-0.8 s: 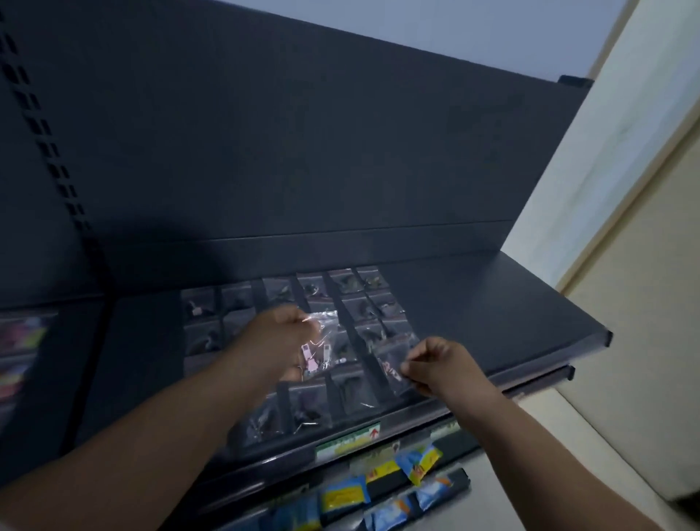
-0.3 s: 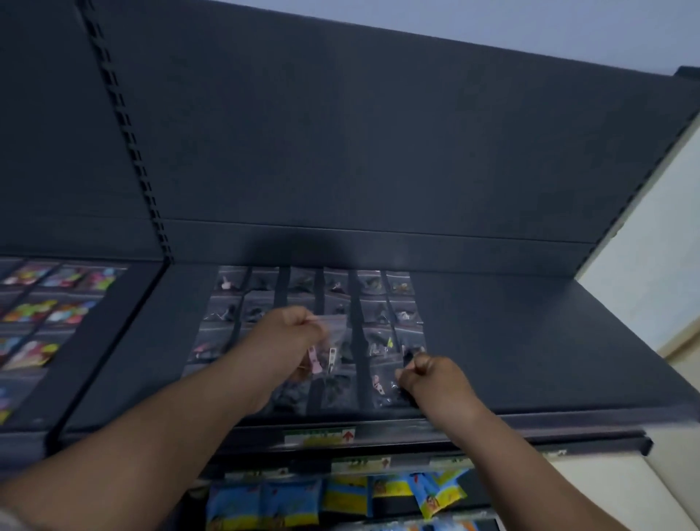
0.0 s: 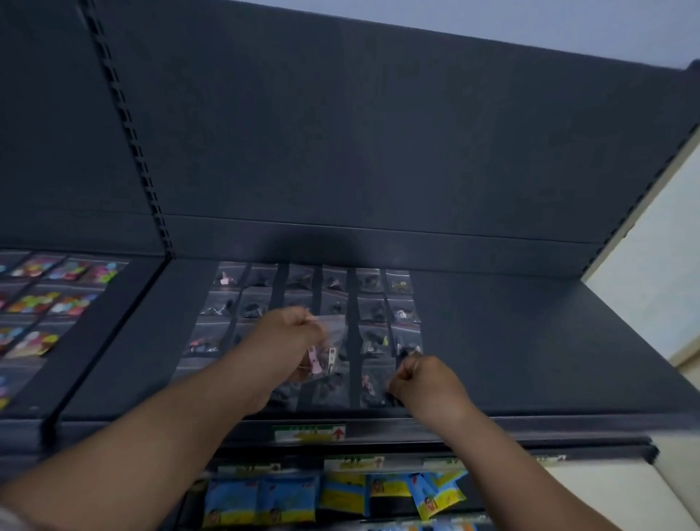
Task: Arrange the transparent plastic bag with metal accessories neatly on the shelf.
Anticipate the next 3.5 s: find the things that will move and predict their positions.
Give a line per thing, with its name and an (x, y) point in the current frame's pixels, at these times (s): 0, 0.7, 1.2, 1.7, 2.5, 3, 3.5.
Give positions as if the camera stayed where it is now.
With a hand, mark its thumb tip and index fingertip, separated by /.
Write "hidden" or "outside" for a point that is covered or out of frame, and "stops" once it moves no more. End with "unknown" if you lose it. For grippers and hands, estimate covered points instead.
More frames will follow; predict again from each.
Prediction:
clear zip bag with pink and silver metal accessories: (326, 348) (390, 352) (423, 381) (416, 385) stops
left hand: (323, 328)/(330, 333) (389, 331)/(395, 341) (393, 370)/(394, 369) (396, 387)/(393, 382) (392, 363)/(391, 333) (393, 361)/(388, 344) (386, 344)/(382, 321)
right hand: (392, 379)/(403, 394) (394, 352)/(393, 353) (430, 378)/(441, 372) (415, 384)/(411, 375) (428, 357)/(397, 336) (428, 346)/(404, 333) (402, 324)/(396, 314)

